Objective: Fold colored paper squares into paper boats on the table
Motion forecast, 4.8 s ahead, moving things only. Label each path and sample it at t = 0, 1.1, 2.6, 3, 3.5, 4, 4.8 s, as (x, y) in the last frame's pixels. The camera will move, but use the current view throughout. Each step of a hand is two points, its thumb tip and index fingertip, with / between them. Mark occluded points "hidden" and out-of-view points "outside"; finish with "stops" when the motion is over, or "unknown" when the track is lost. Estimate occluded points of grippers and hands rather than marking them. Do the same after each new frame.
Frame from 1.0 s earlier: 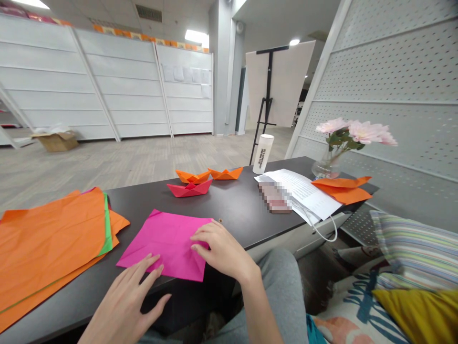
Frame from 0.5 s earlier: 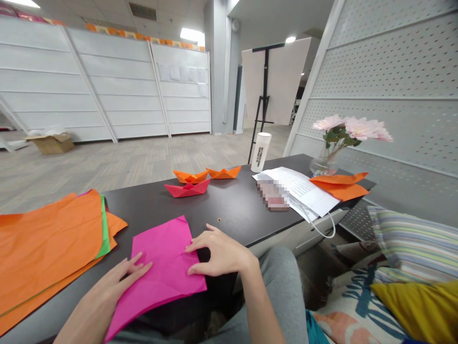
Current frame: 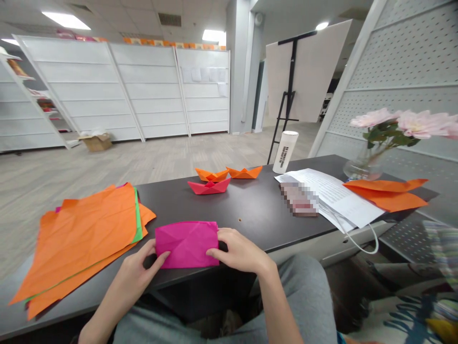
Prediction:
magenta paper sheet: (187, 245) (194, 238) (197, 239) (195, 231) (191, 233) (201, 233) (206, 234)
left hand: (168, 253)/(166, 246) (176, 258)/(183, 246) (185, 262)/(197, 255) (196, 253)/(199, 255) (201, 262)/(205, 251) (194, 278)/(202, 246) (202, 236)/(206, 228)
right hand: (207, 254)/(211, 252) (217, 276)/(205, 249) (234, 240)/(218, 240) (217, 247)/(216, 252) (217, 232)/(215, 228) (212, 244)/(204, 236) (212, 245)/(207, 241)

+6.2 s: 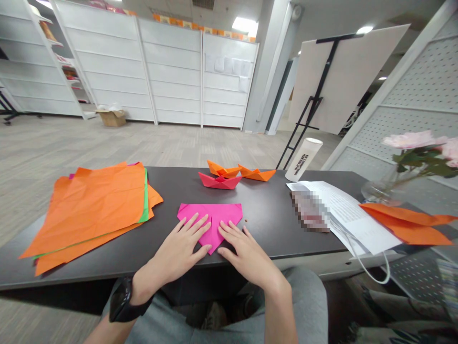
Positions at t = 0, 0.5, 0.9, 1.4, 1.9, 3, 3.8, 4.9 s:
magenta paper sheet: (211, 224) (212, 224) (212, 223) (213, 225) (211, 236) (211, 235) (211, 235) (215, 231)
left hand: (209, 247)/(213, 224) (202, 236)/(202, 219) (201, 227)/(199, 200) (200, 225)/(204, 209) (200, 227)/(201, 222) (198, 229)/(209, 215) (199, 227)/(209, 227) (196, 240)/(195, 237)
right hand: (219, 250)/(216, 227) (230, 243)/(226, 226) (230, 237)/(225, 229) (230, 226)/(226, 204) (232, 224)/(225, 226) (225, 234)/(221, 215) (229, 229)/(221, 231) (234, 263)/(232, 233)

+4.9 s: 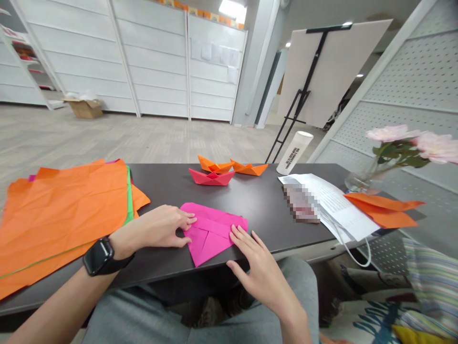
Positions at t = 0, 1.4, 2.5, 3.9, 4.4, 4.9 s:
magenta paper sheet: (209, 232) (203, 267) (198, 232) (199, 229) stops
left hand: (189, 243)/(188, 239) (161, 283)/(169, 274) (170, 233)/(166, 224) (168, 243)/(179, 239) (180, 263)/(192, 242) (179, 251)/(187, 238)
right hand: (230, 264)/(227, 233) (238, 264)/(228, 254) (230, 222)/(229, 218) (234, 232)/(228, 227) (189, 268)/(184, 242) (234, 254)/(225, 236)

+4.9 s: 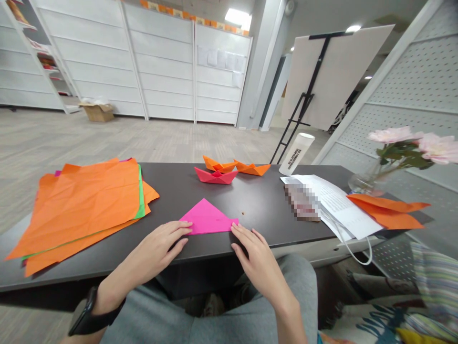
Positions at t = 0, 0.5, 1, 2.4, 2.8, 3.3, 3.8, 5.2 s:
left hand: (186, 239)/(193, 229) (180, 228)/(180, 215) (181, 228)/(181, 229) (180, 228)/(179, 228) (182, 232)/(180, 232) (178, 232)/(180, 229) (179, 231)/(177, 230) (180, 236)/(172, 238)
right hand: (236, 245)/(228, 228) (230, 228)/(226, 216) (236, 223)/(233, 221) (231, 228)/(229, 230) (237, 226)/(239, 222) (236, 227)/(237, 227) (236, 226)/(235, 229) (240, 225)/(235, 226)

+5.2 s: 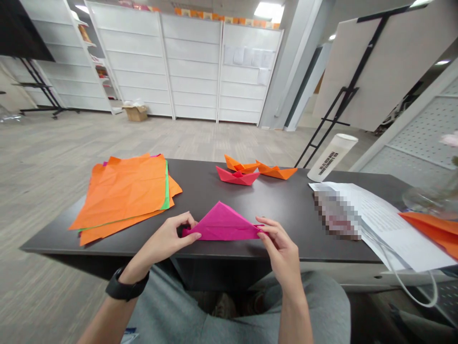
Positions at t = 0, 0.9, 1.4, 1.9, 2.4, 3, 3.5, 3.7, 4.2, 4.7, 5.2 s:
magenta paper sheet: (220, 225) (221, 223) (221, 220) (222, 227) (222, 236) (220, 242) (224, 233) (221, 243) (223, 220) (221, 216) (219, 216)
left hand: (199, 233)/(192, 234) (195, 225)/(191, 226) (193, 225)/(184, 212) (194, 230)/(192, 222) (190, 230)/(198, 235) (194, 235)/(189, 242) (196, 232)/(202, 237) (198, 237)/(207, 244) (198, 223)/(191, 211) (196, 221)/(186, 209) (196, 222)/(185, 211)
right hand: (260, 231)/(255, 232) (255, 230)/(251, 222) (255, 230)/(254, 222) (254, 234)/(252, 231) (253, 240)/(242, 234) (243, 245)/(232, 238) (247, 238)/(235, 235) (248, 239)/(236, 236) (250, 231)/(256, 218) (255, 228)/(258, 228) (257, 227)/(255, 230)

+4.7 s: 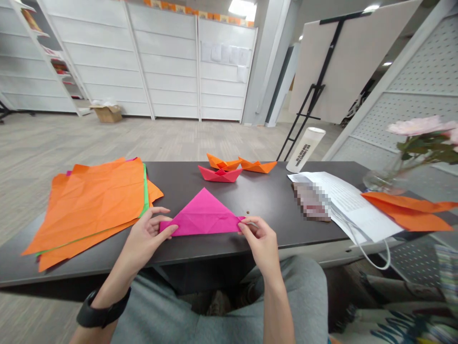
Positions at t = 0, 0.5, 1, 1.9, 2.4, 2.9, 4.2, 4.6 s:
right hand: (238, 223)/(242, 222) (241, 222)/(239, 225) (243, 221)/(247, 222) (249, 220)/(241, 220) (241, 229)/(241, 223) (243, 226)/(246, 218) (235, 227)/(238, 220) (236, 225)/(242, 224)

